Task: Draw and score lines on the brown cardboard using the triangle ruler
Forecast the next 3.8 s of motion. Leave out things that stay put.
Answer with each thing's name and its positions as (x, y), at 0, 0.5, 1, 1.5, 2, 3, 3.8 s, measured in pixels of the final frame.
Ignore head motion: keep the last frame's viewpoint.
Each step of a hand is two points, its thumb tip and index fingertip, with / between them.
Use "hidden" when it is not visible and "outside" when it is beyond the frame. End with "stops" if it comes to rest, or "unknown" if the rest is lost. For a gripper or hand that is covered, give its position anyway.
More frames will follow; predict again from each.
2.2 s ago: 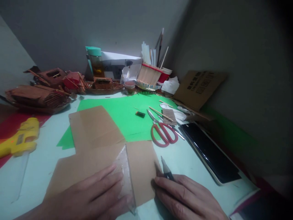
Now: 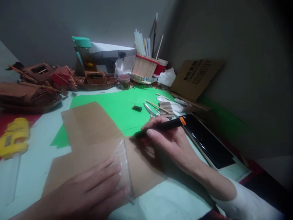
black marker with orange end: (161, 127) (159, 129) (158, 132) (161, 128) (160, 133) (156, 135) (169, 156)
left hand: (114, 192)/(128, 191) (116, 190)/(128, 192) (104, 184)/(126, 192) unknown
right hand: (142, 130)/(147, 133) (140, 133)/(143, 131) (139, 137)/(141, 134) (145, 131)/(147, 131) (141, 136)/(144, 134) (139, 138)/(140, 135) (147, 161)/(146, 161)

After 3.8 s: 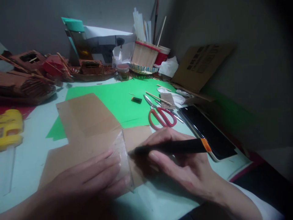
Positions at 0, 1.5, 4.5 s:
black marker with orange end: (170, 147) (192, 171) (163, 157)
left hand: (103, 182)/(122, 182) (114, 191)/(128, 181) (106, 189)/(120, 181)
right hand: (146, 152)/(145, 152) (168, 172)/(158, 161) (139, 194)/(138, 160)

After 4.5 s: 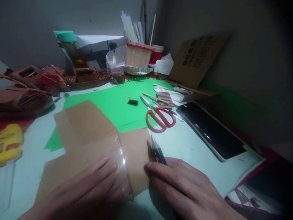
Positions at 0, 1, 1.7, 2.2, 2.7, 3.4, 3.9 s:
black marker with orange end: (161, 161) (159, 164) (156, 144) (152, 140) (155, 147) outside hidden
long brown cardboard sheet: (100, 168) (91, 175) (101, 169) (100, 168) (98, 169) (101, 169) (102, 168)
right hand: (135, 204)/(134, 167) (127, 200)/(132, 158) (134, 142)/(136, 142) (132, 139)/(134, 138) (134, 143)/(134, 145) (165, 206)/(165, 218) unknown

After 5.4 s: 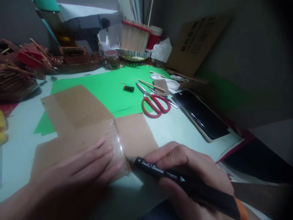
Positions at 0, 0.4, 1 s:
black marker with orange end: (188, 185) (196, 198) (166, 158)
clear plastic triangle ruler: (116, 145) (116, 145) (112, 156)
left hand: (98, 177)/(118, 167) (97, 179)/(116, 168) (89, 178)/(119, 171)
right hand: (133, 201)/(141, 168) (171, 182)/(170, 178) (134, 167)/(126, 139)

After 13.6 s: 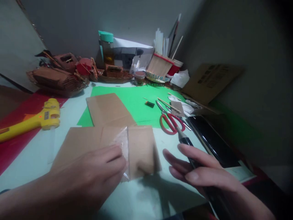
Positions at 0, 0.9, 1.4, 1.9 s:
black marker with orange end: (201, 171) (163, 130) (160, 130) (159, 131)
left hand: (121, 174)/(131, 171) (120, 166)/(128, 171) (114, 164)/(125, 166) (123, 180)/(128, 167)
right hand: outside/(181, 183) (152, 127)/(146, 130) (148, 128)/(143, 131) (147, 129)/(143, 131)

